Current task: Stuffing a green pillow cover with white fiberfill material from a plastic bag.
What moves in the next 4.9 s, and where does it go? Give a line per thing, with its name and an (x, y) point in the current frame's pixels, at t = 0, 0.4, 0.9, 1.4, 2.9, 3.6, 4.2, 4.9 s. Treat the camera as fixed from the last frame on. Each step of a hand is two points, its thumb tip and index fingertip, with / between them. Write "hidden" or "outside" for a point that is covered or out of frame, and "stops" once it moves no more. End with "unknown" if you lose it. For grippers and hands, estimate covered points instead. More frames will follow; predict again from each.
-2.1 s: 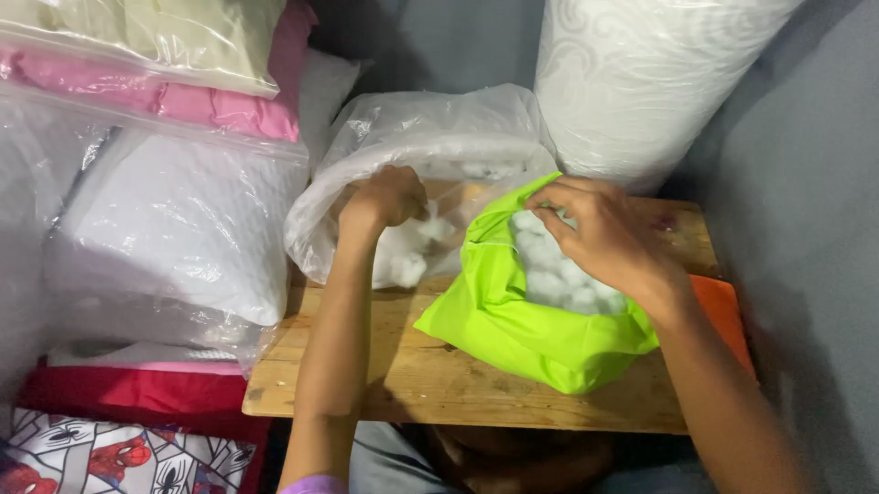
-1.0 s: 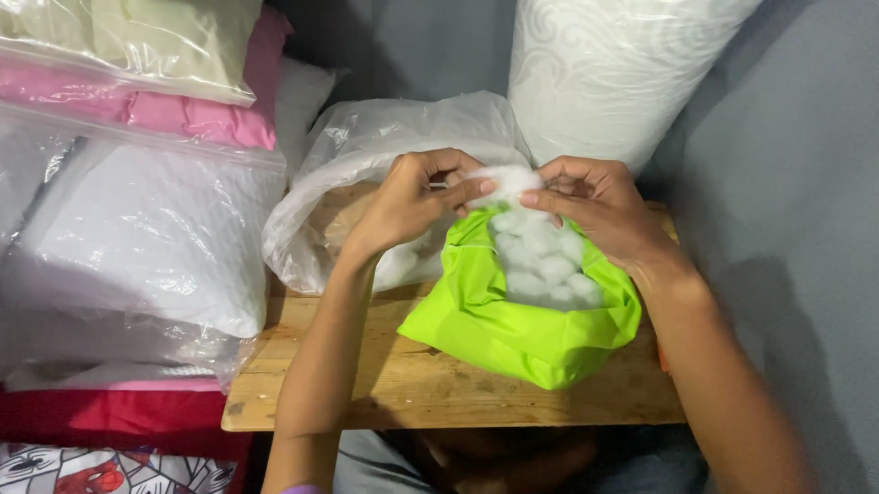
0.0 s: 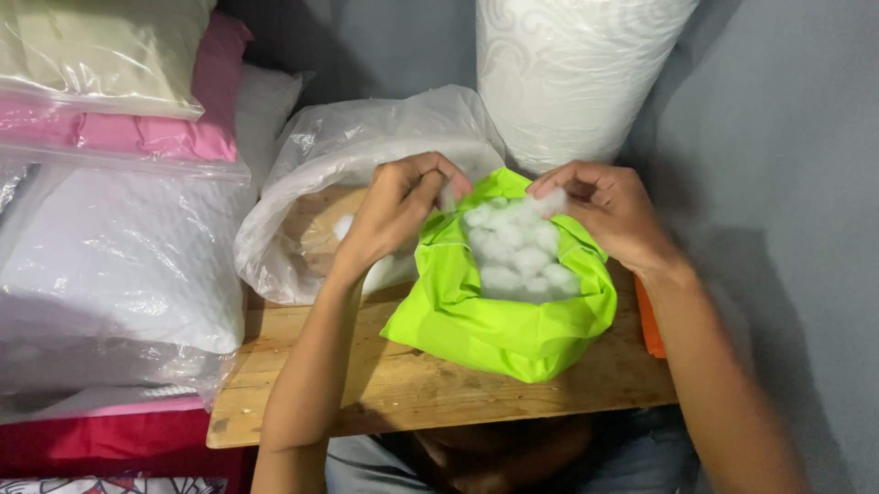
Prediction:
white fiberfill clump: (547, 203) (519, 205) hidden hidden hidden hidden hidden hidden
white fiberfill clump: hidden hidden hidden hidden hidden (370, 267) (366, 260) (499, 243)
left hand: (437, 175)/(467, 186) (460, 186)/(449, 211) (455, 195)/(444, 202) (436, 181)/(435, 174) (437, 198)/(434, 193) (374, 244)/(367, 224) (370, 249)/(359, 227) (389, 221)/(390, 210)
right hand: (541, 207)/(537, 192) (522, 201)/(520, 185) (495, 203)/(490, 206) (520, 181)/(497, 185) (500, 198)/(473, 206) (472, 207)/(454, 200) (343, 304)/(350, 286) (473, 253)/(489, 237)

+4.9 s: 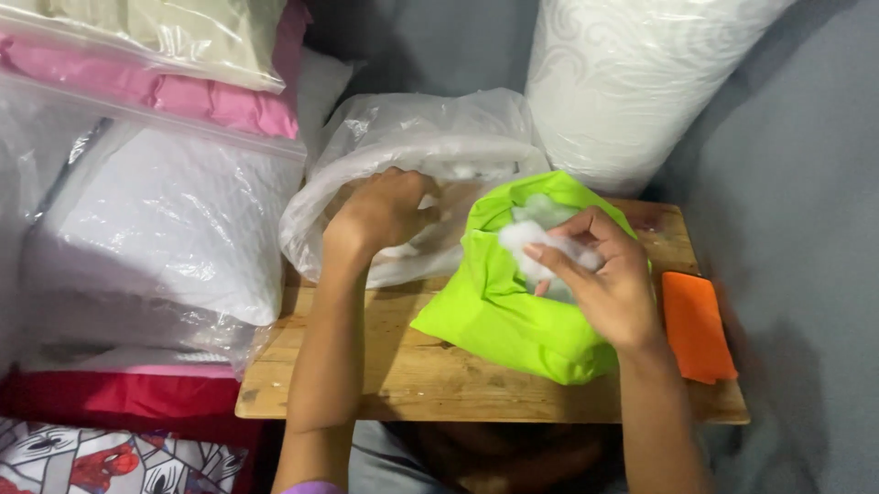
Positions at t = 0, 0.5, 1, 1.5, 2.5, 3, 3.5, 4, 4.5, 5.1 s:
green pillow cover: (529, 284) (529, 284) (529, 284) (542, 283) (548, 283) stops
white fiberfill clump: (541, 247) (562, 217) (570, 217) (570, 226) (588, 229) (577, 210) (567, 208) (501, 151) (525, 185) (514, 179)
left hand: (440, 213)/(439, 202) (560, 216)/(568, 193) (578, 208)/(582, 195) (511, 212)/(489, 171) (496, 205)/(503, 170) (587, 232)/(580, 180) (579, 216)/(572, 198) (520, 157)/(524, 126) (539, 164)/(549, 189) (540, 197)/(545, 165)
right hand: (533, 251)/(549, 237) (569, 243)/(588, 201) (578, 228)/(598, 183) (571, 226)/(567, 219) (580, 256)/(579, 205) (566, 232)/(595, 206) (589, 222)/(600, 215) (650, 213)/(675, 189) (603, 221)/(606, 208) (574, 246)/(570, 245)

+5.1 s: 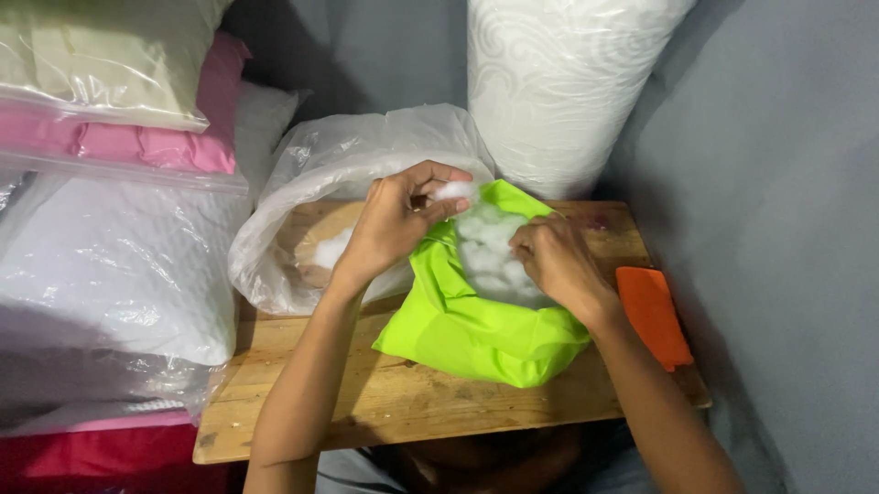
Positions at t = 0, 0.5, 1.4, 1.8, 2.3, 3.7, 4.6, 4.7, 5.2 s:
green pillow cover: (489, 288) (489, 288) (489, 288) (488, 289) (490, 291) (472, 293) (489, 286) stops
white fiberfill clump: (456, 192) (482, 211) (498, 206) hidden hidden hidden hidden hidden hidden
left hand: (467, 209)/(469, 179) (483, 233)/(480, 193) (490, 209)/(500, 200) (459, 221)/(448, 182) (445, 226)/(434, 216) (350, 235)/(363, 206) (360, 231)/(363, 210) (363, 230)/(362, 218) (362, 225)/(370, 227)
right hand: (519, 251)/(514, 251) (511, 232)/(510, 192) (510, 209)/(510, 194) (506, 233)/(506, 216) (495, 236)/(482, 236) (377, 220)/(356, 201) (527, 203)/(507, 196) (521, 196)/(510, 196) (459, 183)/(444, 171)

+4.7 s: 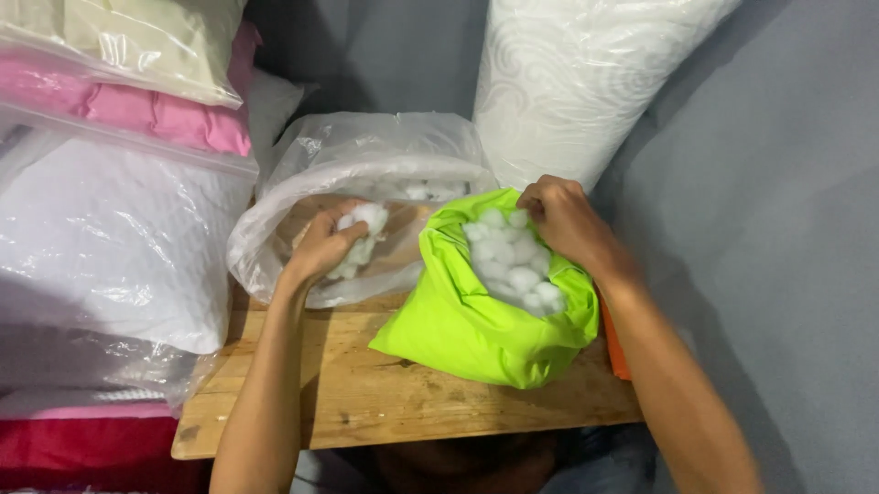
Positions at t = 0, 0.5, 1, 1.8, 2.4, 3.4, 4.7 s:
green pillow cover: (497, 292) (491, 292) (491, 292) (491, 292) (506, 297) (493, 294) (522, 269)
white fiberfill clump: hidden hidden (410, 184) (558, 221) (541, 206) hidden hidden
large white fiberfill clump: (360, 236) (371, 228) (367, 238) (339, 250) stops
left hand: (378, 227)/(374, 215) (382, 222)/(388, 224) (374, 238)/(366, 229) (467, 200)/(475, 174) (531, 311)/(515, 294) (483, 193)/(482, 197) (438, 247)/(439, 225)
right hand: (532, 207)/(521, 207) (482, 189)/(469, 176) (412, 190)/(407, 163) (558, 235)/(547, 212) (545, 205)/(540, 197) (488, 269)/(483, 252) (609, 279)/(620, 251)

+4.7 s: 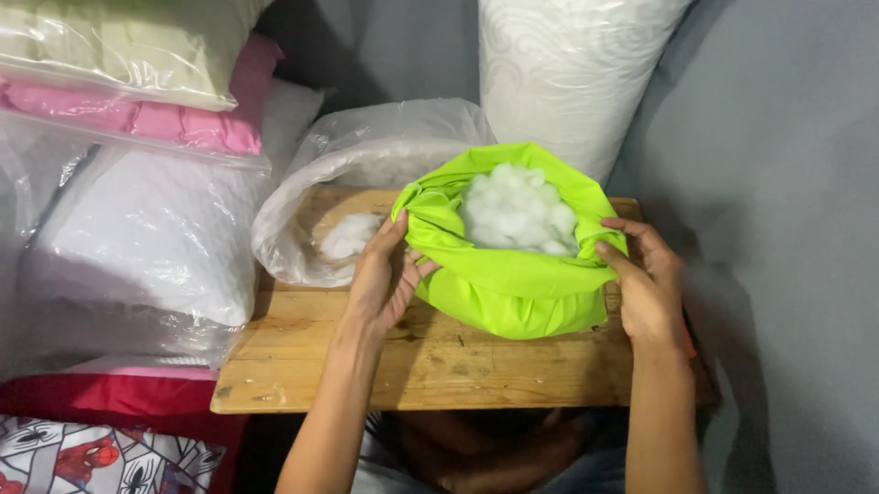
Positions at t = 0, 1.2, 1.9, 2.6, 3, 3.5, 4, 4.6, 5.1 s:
green pillow cover: (508, 242) (495, 285) (495, 292) (490, 278) (501, 268) (493, 258) stops
large white fiberfill clump: (350, 236) (350, 236) (350, 236) (350, 236) (350, 236) (362, 226) (377, 183) (555, 207) (596, 253)
left hand: (407, 219)/(417, 201) (445, 315)/(439, 302) (449, 326)/(446, 327) (440, 319)/(437, 301) (384, 287)/(388, 288) (357, 214)/(358, 209) (353, 169)/(355, 149) (464, 162)/(458, 164) (508, 213)/(522, 189)
right hand: (596, 246)/(609, 217) (560, 317)/(562, 302) (503, 342)/(510, 328) (498, 333)/(484, 330) (481, 371)/(487, 328) (471, 325)/(474, 282) (442, 232)/(460, 188) (551, 211)/(554, 192) (573, 209)/(583, 236)

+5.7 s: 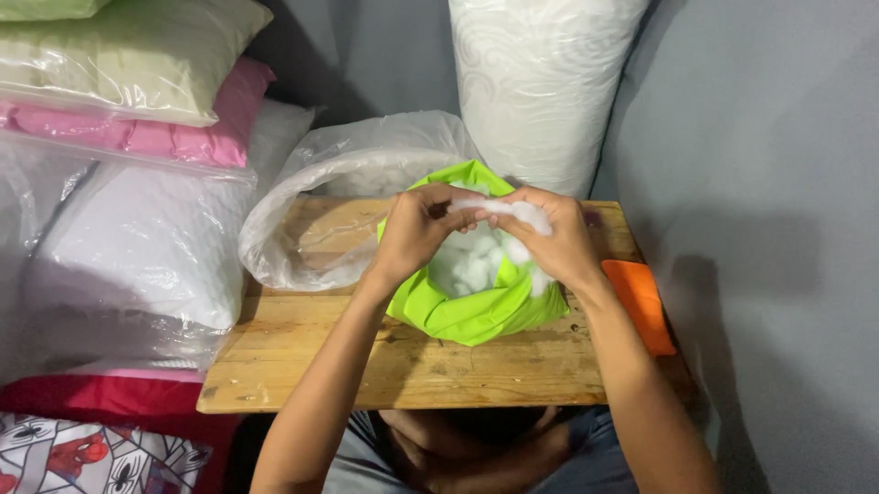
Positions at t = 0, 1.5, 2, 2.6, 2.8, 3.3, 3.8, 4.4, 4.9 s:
large white fiberfill clump: (522, 231) (487, 299) (513, 235) (507, 240) (558, 228) (554, 220) (504, 212) (537, 213) (537, 210)
left hand: (484, 217)/(483, 198) (419, 289)/(404, 261) (428, 289)/(401, 260) (445, 231)/(440, 208) (473, 252)/(470, 231) (488, 302)/(484, 293) (468, 227)/(469, 213) (451, 259)/(454, 227) (490, 269)/(481, 230)
right hand: (494, 222)/(495, 206) (480, 288)/(449, 294) (473, 210)/(464, 217) (476, 230)/(486, 211) (524, 206)/(535, 199) (532, 194)/(536, 189) (477, 191)/(493, 206) (513, 209)/(525, 188) (513, 213)/(528, 190)

